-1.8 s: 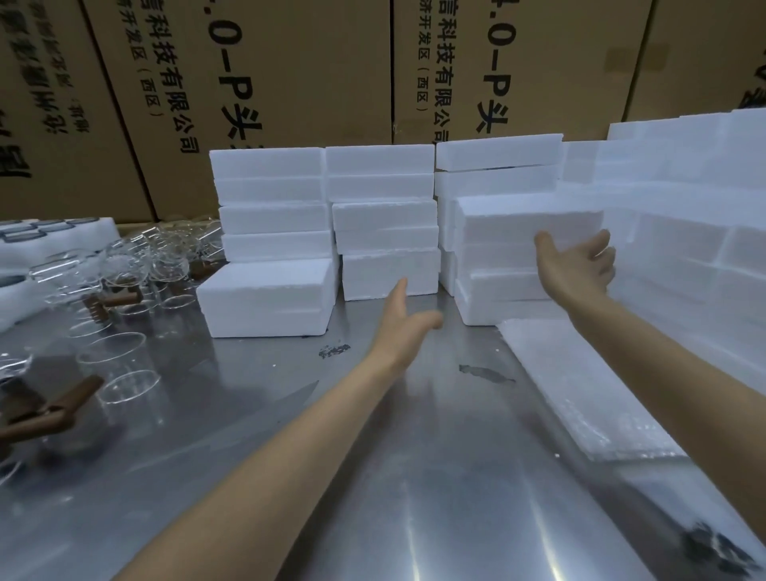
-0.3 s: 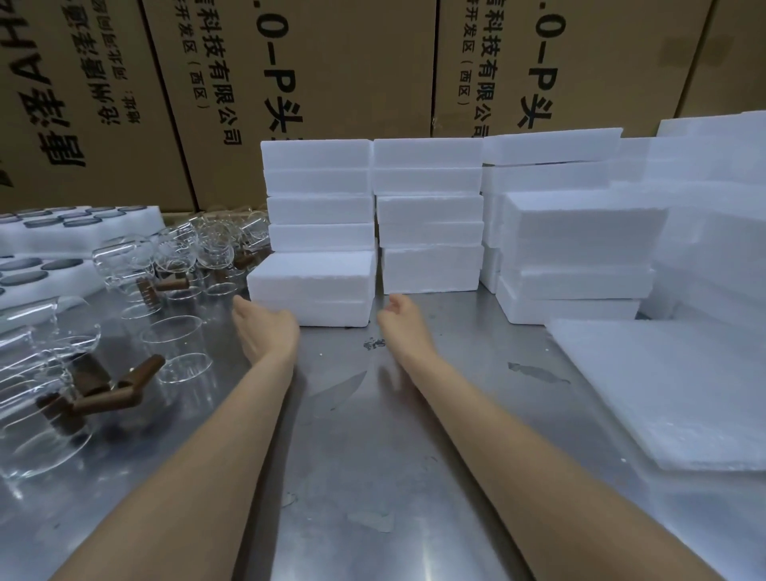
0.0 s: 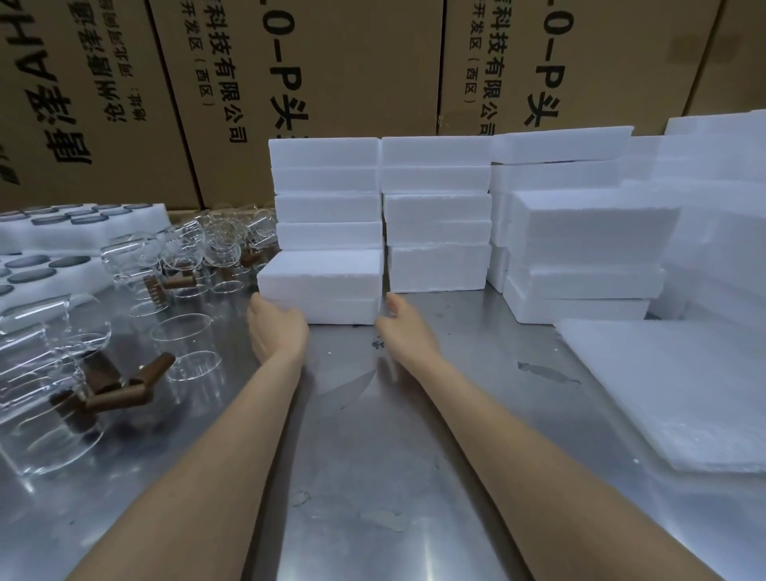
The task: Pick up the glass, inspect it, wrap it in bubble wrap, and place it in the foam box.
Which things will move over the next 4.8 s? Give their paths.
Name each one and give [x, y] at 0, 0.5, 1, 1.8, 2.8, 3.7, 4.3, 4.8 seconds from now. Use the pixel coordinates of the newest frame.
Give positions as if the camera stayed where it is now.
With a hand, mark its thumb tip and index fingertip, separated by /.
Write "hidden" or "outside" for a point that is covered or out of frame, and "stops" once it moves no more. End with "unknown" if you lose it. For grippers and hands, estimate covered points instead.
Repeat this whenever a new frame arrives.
glass cup with wooden handle: [188, 346] [188, 346] [188, 346] hidden [459, 386] [410, 344] [411, 358] [455, 346]
white foam box lid: [321, 276] [368, 288] [407, 301] stops
white foam box base: [324, 310] [369, 328] [407, 347] stops
left hand: [276, 316]/[263, 300] [306, 343]/[313, 304] [333, 373]/[326, 313] [288, 339]/[289, 297] [490, 423]/[460, 292] [465, 374]/[410, 294] [405, 315]/[420, 322] [455, 336]/[446, 293]
right hand: [379, 319]/[375, 293] [426, 339]/[421, 312] [472, 353]/[471, 321] [480, 347]/[492, 314] [438, 323]/[407, 387] [449, 330]/[443, 356] [461, 345]/[469, 362] [495, 348]/[503, 356]

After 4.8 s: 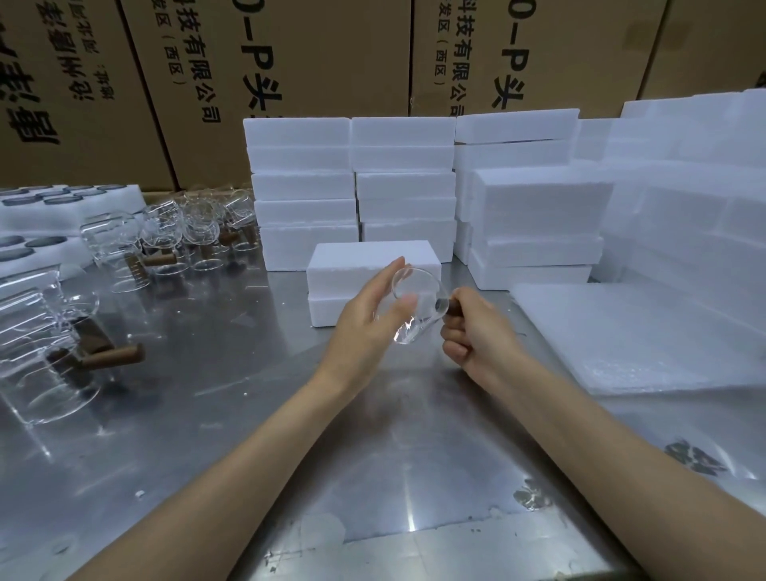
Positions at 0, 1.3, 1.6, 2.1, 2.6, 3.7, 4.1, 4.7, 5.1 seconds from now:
glass cup with wooden handle: [415, 304] [381, 296] [381, 302] [387, 286] [381, 296] [383, 288] [377, 301] [380, 289] [381, 284]
left hand: [413, 292]/[406, 257] [402, 278]/[388, 291] [381, 254]/[383, 300] [429, 293]/[393, 242] [373, 252]/[370, 233] [420, 287]/[388, 260] [352, 251]/[346, 239] [405, 272]/[389, 265] [396, 268]/[393, 263]
right hand: [451, 306]/[456, 311] [419, 277]/[421, 285] [414, 291]/[410, 299] [415, 288]/[411, 302] [416, 288]/[416, 303] [419, 290]/[420, 312] [414, 291]/[415, 303] [415, 282]/[420, 302] [421, 265]/[407, 303]

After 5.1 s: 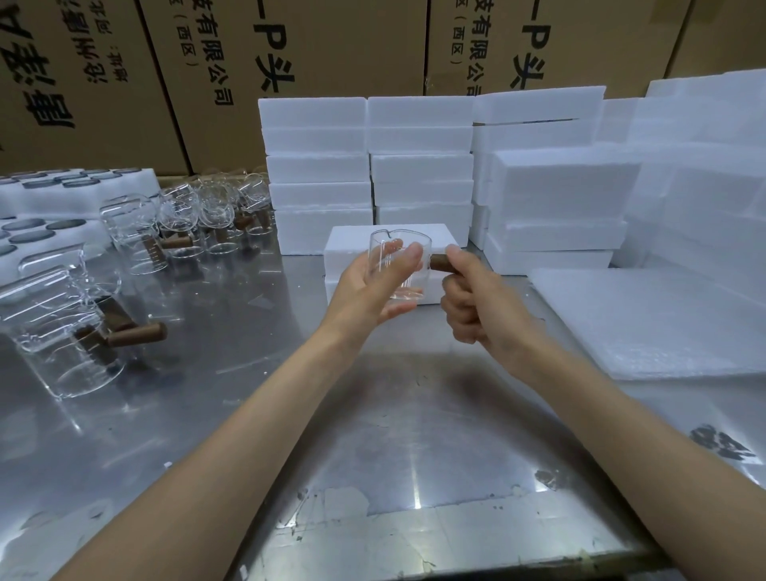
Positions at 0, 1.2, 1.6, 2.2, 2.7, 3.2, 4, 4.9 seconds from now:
glass cup with wooden handle: [401, 265] [425, 237] [416, 263] [430, 245] [411, 254] [423, 242] [410, 293] [416, 311]
left hand: [417, 249]/[412, 245] [439, 274]/[398, 208] [408, 285]/[400, 225] [440, 276]/[404, 222] [415, 275]/[394, 218] [419, 243]/[400, 233] [417, 306]/[399, 271] [395, 268]/[388, 265]
right hand: [441, 246]/[427, 284] [456, 246]/[405, 265] [427, 259]/[438, 254] [454, 246]/[416, 269] [410, 273]/[425, 255] [441, 252]/[415, 250] [470, 271]/[461, 265] [559, 308]/[562, 297]

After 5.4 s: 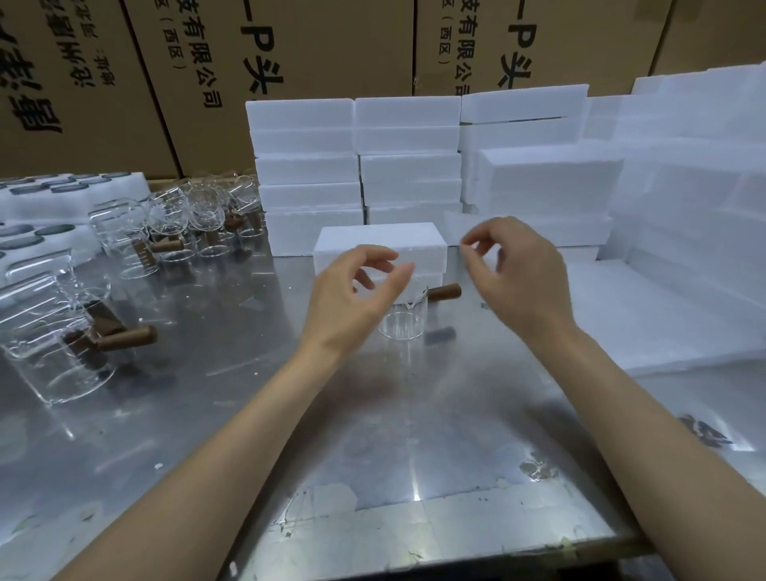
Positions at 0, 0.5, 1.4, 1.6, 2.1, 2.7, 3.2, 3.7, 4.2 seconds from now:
glass cup with wooden handle: [406, 310] [406, 310] [406, 310] [406, 310] [406, 310] [391, 309] [390, 257] [381, 272] [404, 244]
clear bubble wrap pouch: [509, 261] [403, 288] [413, 274] [401, 260] [354, 229] [345, 251] [348, 248] [352, 245] [354, 242]
left hand: [407, 262]/[399, 255] [325, 221]/[342, 229] [390, 235]/[339, 206] [440, 292]/[407, 273] [310, 224]/[328, 221] [344, 254]/[346, 251] [351, 253]/[354, 282] [351, 240]/[357, 240] [363, 261]/[371, 236]
right hand: [468, 244]/[465, 241] [469, 226]/[471, 235] [420, 257]/[439, 282] [419, 254]/[439, 283] [473, 233]/[449, 267] [431, 267]/[426, 279] [439, 258]/[434, 251] [432, 264]/[430, 254] [448, 256]/[439, 249]

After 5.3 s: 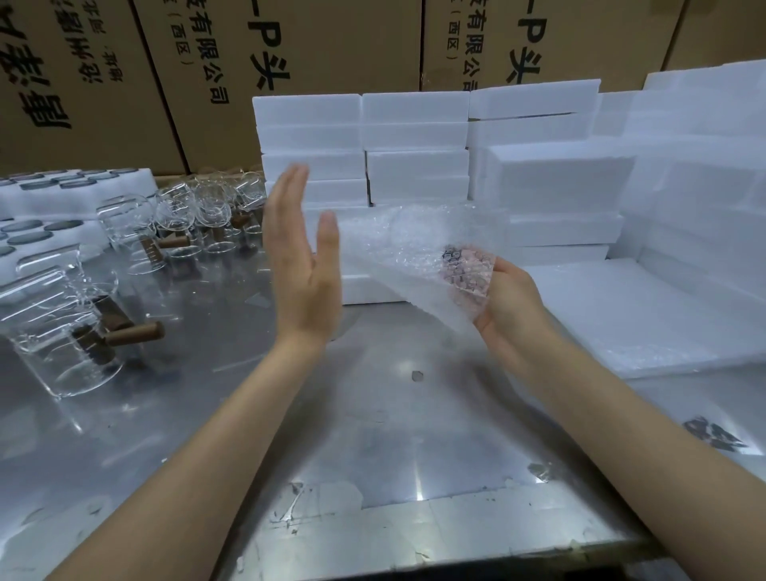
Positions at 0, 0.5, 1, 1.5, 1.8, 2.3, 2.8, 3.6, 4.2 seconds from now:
glass cup with wooden handle: [418, 240] [396, 255] [418, 248] [412, 271] [409, 290] [376, 272] [408, 309] [413, 325] [405, 316]
clear bubble wrap pouch: [421, 255] [428, 275] [446, 265] [454, 283] [455, 296] [415, 254] [438, 272] [436, 274] [406, 270]
left hand: [328, 209]/[312, 170] [370, 215]/[396, 232] [393, 236]/[382, 218] [435, 306]/[422, 255] [432, 305]/[424, 270] [384, 248]/[388, 266] [417, 289]/[426, 287] [423, 294]/[425, 283] [404, 284]/[407, 279]
right hand: [453, 258]/[447, 246] [439, 270]/[435, 266] [469, 261]/[447, 261] [458, 271]/[442, 270] [458, 275]/[444, 283] [548, 182]/[551, 186] [456, 266]/[459, 271] [451, 234]/[455, 255] [434, 278]/[436, 277]

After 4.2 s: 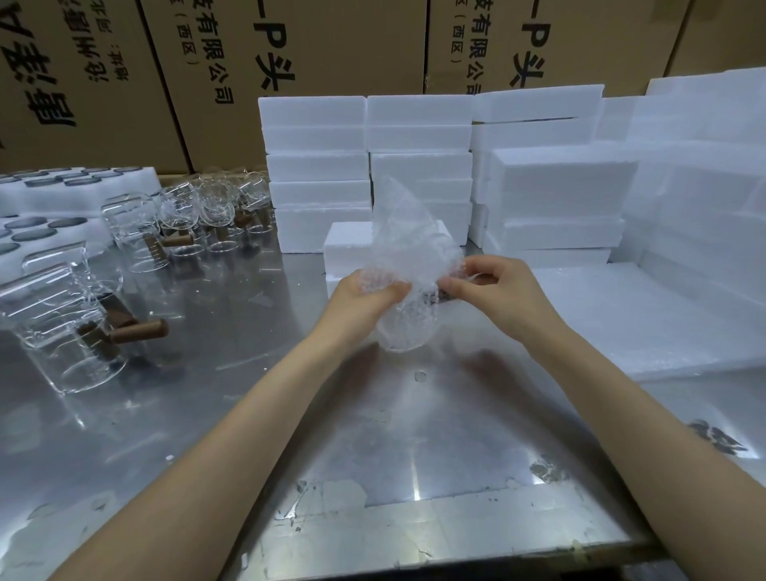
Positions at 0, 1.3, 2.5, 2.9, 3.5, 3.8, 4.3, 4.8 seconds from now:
glass cup with wooden handle: [408, 316] [414, 319] [410, 320] [411, 320] [411, 320] [411, 320] [412, 319] [359, 259]
white foam box lid: [388, 247] [388, 247] [388, 247] [389, 248] [407, 260] [449, 213] [448, 253] [447, 256]
clear bubble wrap pouch: [409, 271] [417, 315] [414, 316] [422, 317] [422, 317] [422, 317] [426, 314] [370, 254]
left hand: [407, 285]/[411, 279] [438, 303]/[398, 324] [407, 277]/[403, 313] [320, 248]/[326, 245] [342, 246]/[338, 272] [386, 253]/[359, 236] [445, 329]/[430, 272] [388, 264]/[354, 221]
right hand: [437, 279]/[440, 278] [444, 294]/[411, 293] [420, 279]/[406, 310] [484, 244]/[468, 244] [466, 245]/[460, 268] [497, 249]/[491, 255] [489, 240]/[485, 263] [491, 253]/[487, 262]

